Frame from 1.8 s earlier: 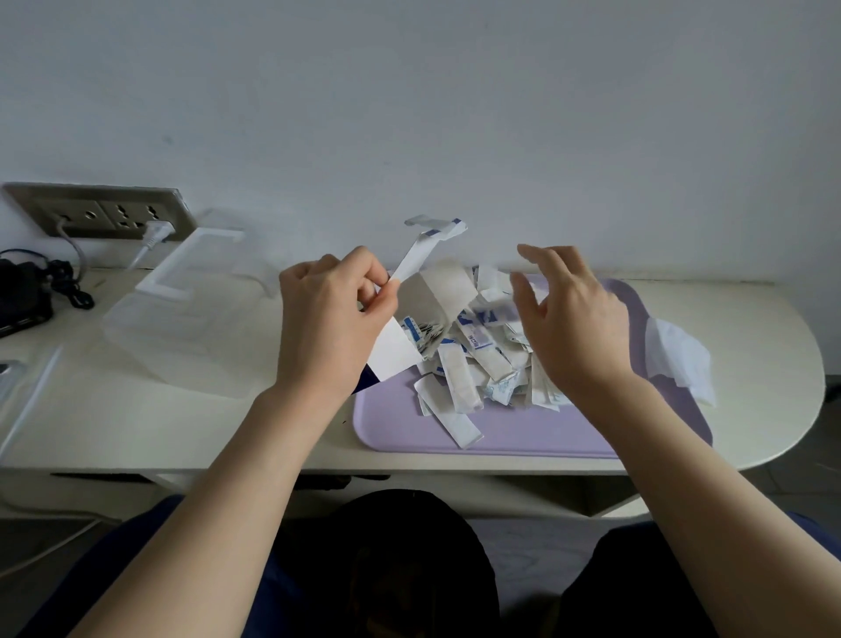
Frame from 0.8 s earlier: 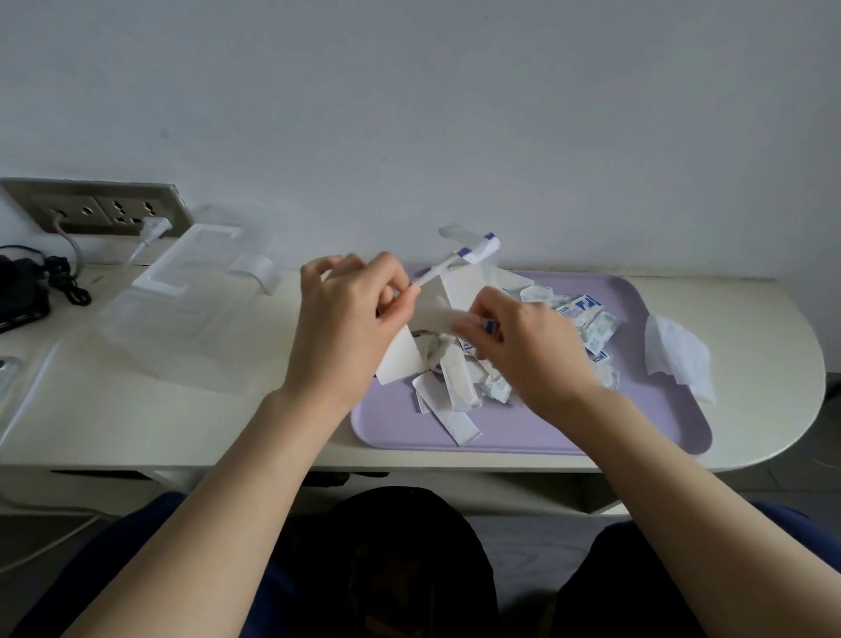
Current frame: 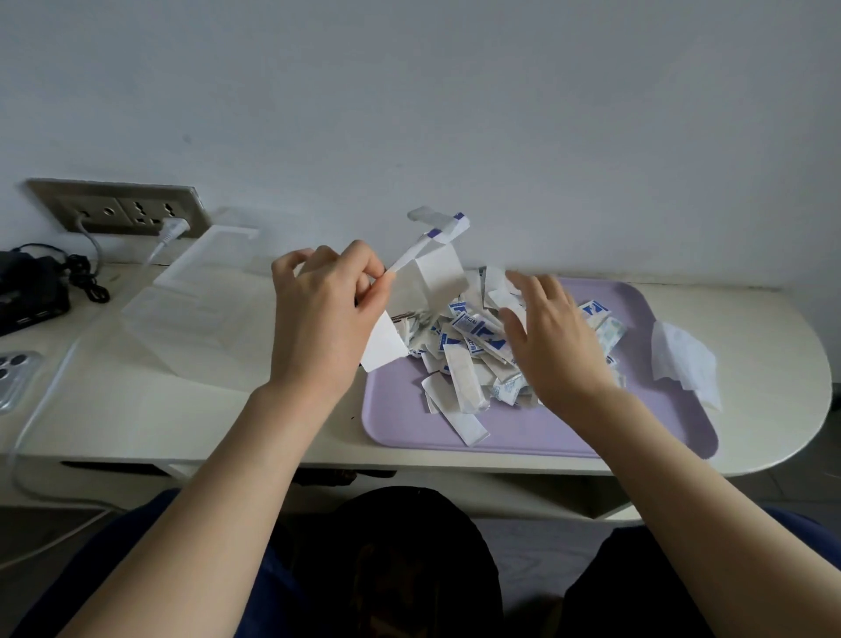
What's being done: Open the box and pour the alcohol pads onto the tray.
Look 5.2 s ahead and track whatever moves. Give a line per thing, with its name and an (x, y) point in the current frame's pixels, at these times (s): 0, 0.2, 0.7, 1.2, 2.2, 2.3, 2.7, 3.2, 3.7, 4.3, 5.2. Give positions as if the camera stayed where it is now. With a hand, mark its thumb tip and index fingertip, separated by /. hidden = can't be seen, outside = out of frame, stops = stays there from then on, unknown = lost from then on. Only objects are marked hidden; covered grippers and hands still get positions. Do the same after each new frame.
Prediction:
blue and white cardboard box: (405, 296) (441, 328) (455, 358) (401, 303) (444, 336) (445, 355) (446, 347) (378, 298) (378, 296) (436, 336) (452, 333)
handful of alcohol pads: hidden hidden hidden hidden hidden hidden (455, 363) (458, 303) (516, 259) hidden hidden
left hand: (383, 271)/(370, 286) (428, 291)/(412, 307) (466, 321)/(445, 332) (387, 271)/(371, 287) (440, 304)/(420, 318) (456, 321)/(436, 332) (447, 307)/(430, 321) (360, 267)/(347, 280) (359, 265)/(348, 280) (431, 291)/(415, 311) (436, 297)/(417, 316)
right hand: (505, 303)/(505, 274) (436, 350)/(441, 322) (473, 348)/(464, 343) (485, 295)/(510, 317) (427, 374)/(434, 337) (432, 375)/(441, 350) (445, 345)/(446, 320) (493, 302)/(506, 334) (533, 273)/(531, 250) (422, 358)/(433, 317) (431, 386)/(418, 373)

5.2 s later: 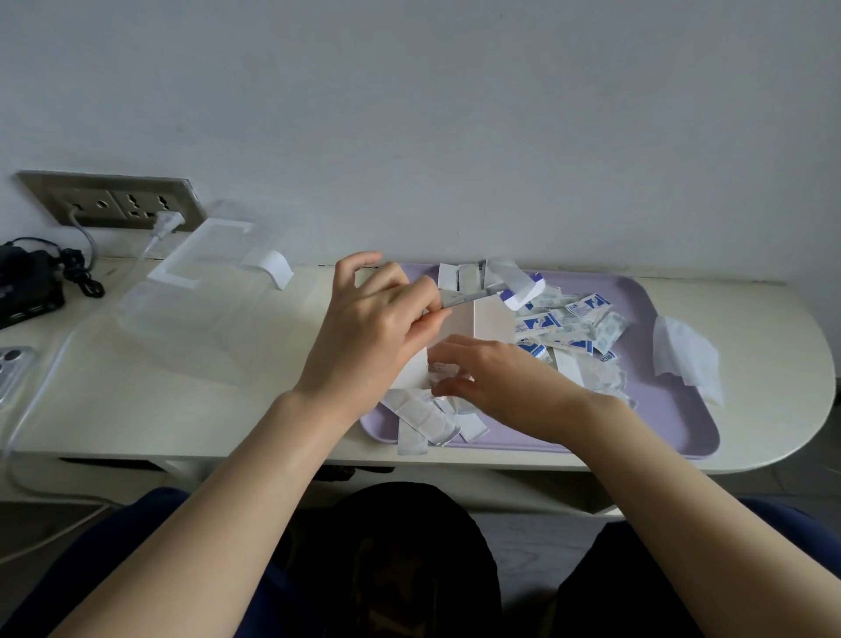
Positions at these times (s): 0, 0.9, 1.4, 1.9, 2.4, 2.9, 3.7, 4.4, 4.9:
blue and white cardboard box: (451, 329) (415, 297) (439, 342) (459, 359) (466, 349) (457, 335) (447, 340) (387, 281) (328, 299)
few white alcohol pads: hidden hidden hidden hidden hidden (457, 365) (476, 371) (510, 315) hidden
left hand: (433, 291)/(415, 311) (391, 268)/(378, 283) (444, 296)/(425, 310) (455, 309)/(443, 326) (453, 310)/(438, 325) (436, 287)/(419, 307) (424, 282)/(403, 302) (346, 251)/(332, 268) (270, 271)/(256, 269)
right hand: (429, 382)/(416, 368) (520, 294)/(530, 321) (455, 378)/(441, 337) (443, 409)/(437, 379) (452, 414)/(418, 381) (486, 370)/(445, 362) (505, 342)/(486, 348) (547, 303)/(539, 294) (470, 366)/(482, 294)

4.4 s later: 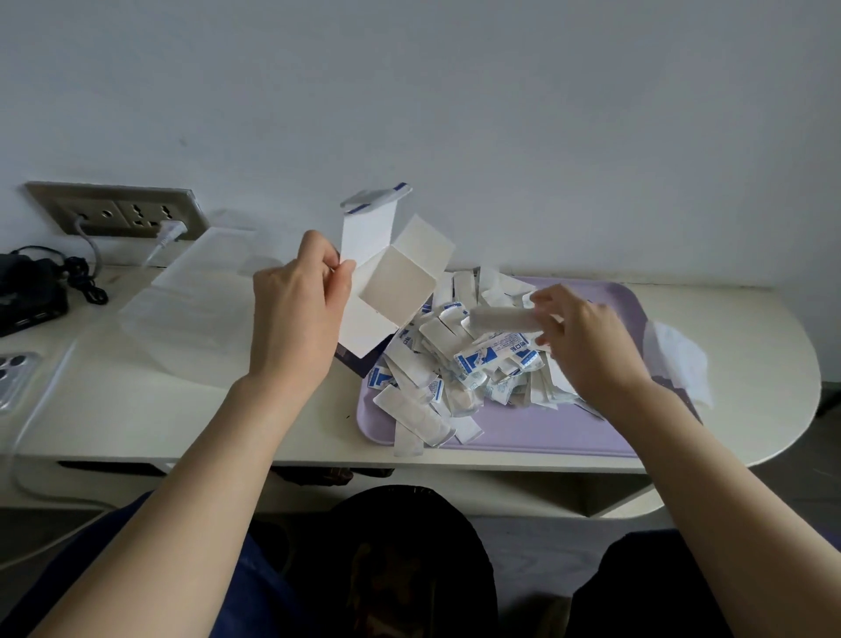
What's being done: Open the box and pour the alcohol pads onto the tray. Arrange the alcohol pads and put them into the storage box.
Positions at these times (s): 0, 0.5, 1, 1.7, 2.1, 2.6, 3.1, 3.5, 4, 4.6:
blue and white cardboard box: (384, 287) (327, 304) (328, 298) (321, 293) stops
small stack of alcohol pads: hidden hidden hidden hidden (438, 368) (434, 351) (441, 384) (438, 350) (441, 345) (438, 339)
left hand: (344, 258)/(332, 274) (271, 277)/(258, 276) (331, 322)/(322, 287) (417, 346)/(412, 302) (423, 360)/(426, 351) (428, 348)/(426, 327) (424, 377)/(427, 359) (414, 360)/(411, 350) (439, 346)/(456, 364) (448, 337)/(461, 347)
right hand: (538, 308)/(530, 299) (464, 369)/(476, 299) (472, 340)/(473, 330) (470, 317)/(468, 310) (443, 366)/(440, 342) (441, 362)/(452, 354) (465, 367)/(453, 342) (489, 338)/(480, 324) (441, 346)/(441, 340) (465, 358)/(437, 296)

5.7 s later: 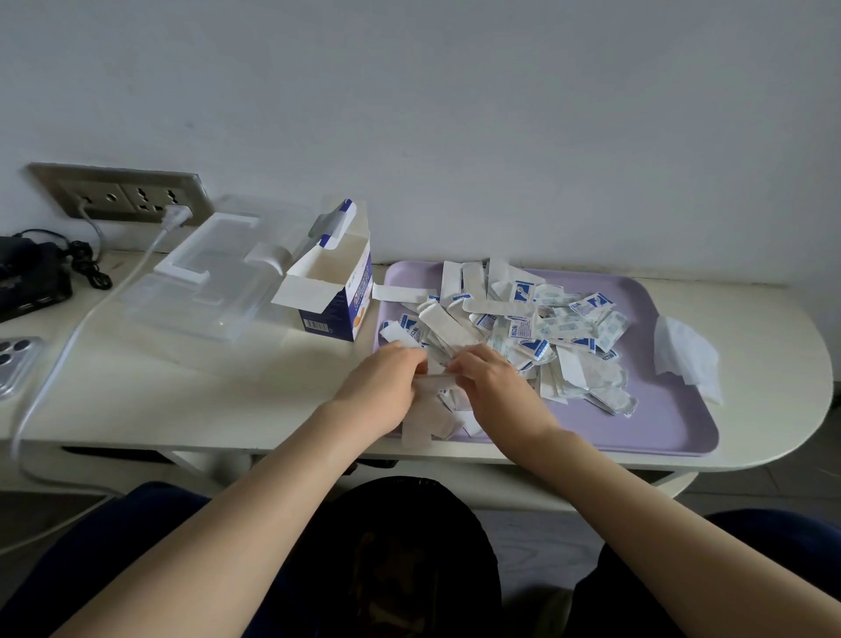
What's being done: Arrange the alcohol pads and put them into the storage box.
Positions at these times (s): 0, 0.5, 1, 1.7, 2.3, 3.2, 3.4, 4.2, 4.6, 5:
clear plastic storage box with hinged lid: (208, 287) (208, 287) (208, 287) (208, 287) (169, 323) (131, 313) (139, 318) (154, 310) stops
small stack of alcohol pads: (436, 383) (444, 384) (427, 361) (341, 319) (266, 295) (185, 263) (212, 289) (179, 395) (179, 406) (171, 406)
left hand: (407, 375)/(421, 374) (416, 385)/(425, 376) (394, 362)/(416, 344) (250, 318)/(223, 268) (197, 370)/(183, 300) (20, 263)/outside (16, 280)/outside (147, 372)/(97, 327) (150, 370)/(100, 331) (141, 370)/(94, 335)
right hand: (465, 378)/(448, 373) (482, 413)/(455, 371) (436, 379)/(431, 356) (351, 330)/(345, 348) (262, 292)/(247, 307) (190, 261)/(197, 287) (220, 288)/(227, 311) (185, 369)/(194, 371) (168, 385)/(192, 394) (161, 330)/(162, 327)

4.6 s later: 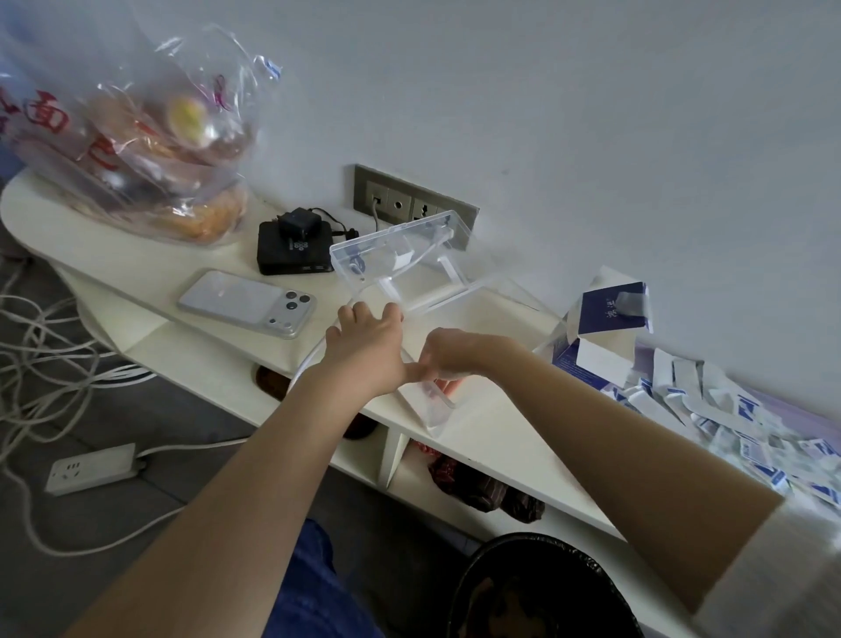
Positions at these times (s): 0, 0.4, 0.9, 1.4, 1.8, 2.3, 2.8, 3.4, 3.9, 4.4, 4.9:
stack of blue-printed alcohol pads: hidden hidden hidden hidden hidden (669, 390) (684, 384) (667, 378) (665, 371) (696, 397) (686, 435)
left hand: (439, 365)/(397, 315) (432, 361)/(394, 317) (570, 425)/(587, 414) (648, 486)/(651, 447) (674, 455)/(653, 437) (689, 413)/(695, 429) (666, 410)/(679, 424) (657, 405)/(674, 414) (656, 399)/(664, 411) (690, 414)/(686, 404) (693, 441)/(671, 430)
right hand: (417, 376)/(431, 390) (457, 334)/(445, 329) (653, 453)/(651, 430) (703, 462)/(703, 409) (747, 405)/(735, 412) (693, 471)/(689, 420) (707, 436)/(746, 398) (720, 437)/(705, 430) (737, 420)/(730, 428) (698, 434)/(692, 446) (679, 451)/(687, 432)

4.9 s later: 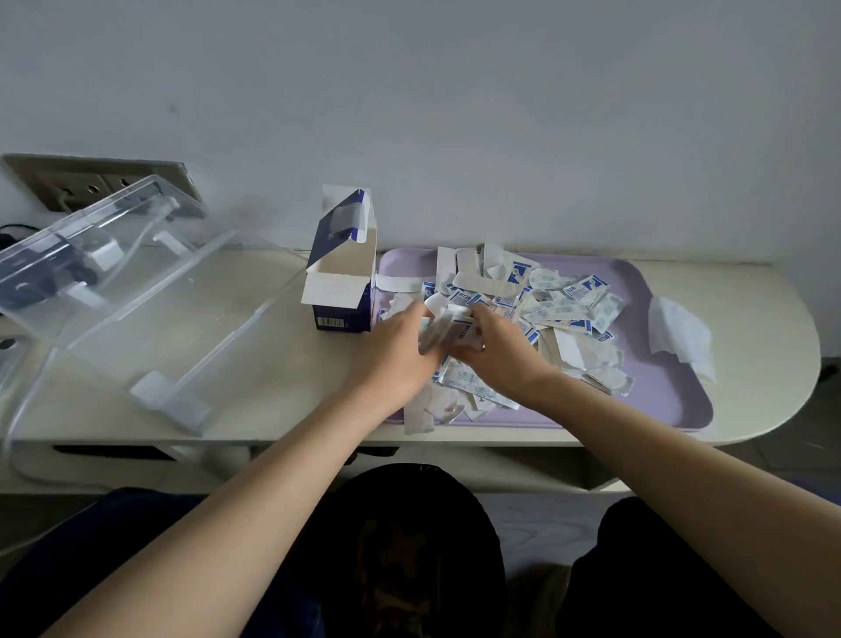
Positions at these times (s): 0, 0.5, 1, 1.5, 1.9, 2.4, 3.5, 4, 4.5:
stack of blue-printed alcohol pads: (447, 326) (449, 350) (453, 358) (450, 346) (456, 325) (447, 327) (189, 298) (171, 364) (179, 404)
left hand: (448, 330)/(430, 328) (436, 339)/(432, 340) (407, 362)/(424, 336) (409, 359)/(424, 334) (413, 353)/(431, 340) (408, 350)/(426, 339) (162, 297)/(157, 291) (131, 384)/(105, 343) (138, 377)/(99, 344)
right hand: (445, 344)/(455, 321) (457, 359)/(443, 328) (463, 357)/(457, 339) (459, 352)/(446, 332) (467, 333)/(443, 312) (474, 328)/(443, 298) (212, 298)/(216, 301) (187, 355)/(197, 347) (179, 373)/(172, 377)

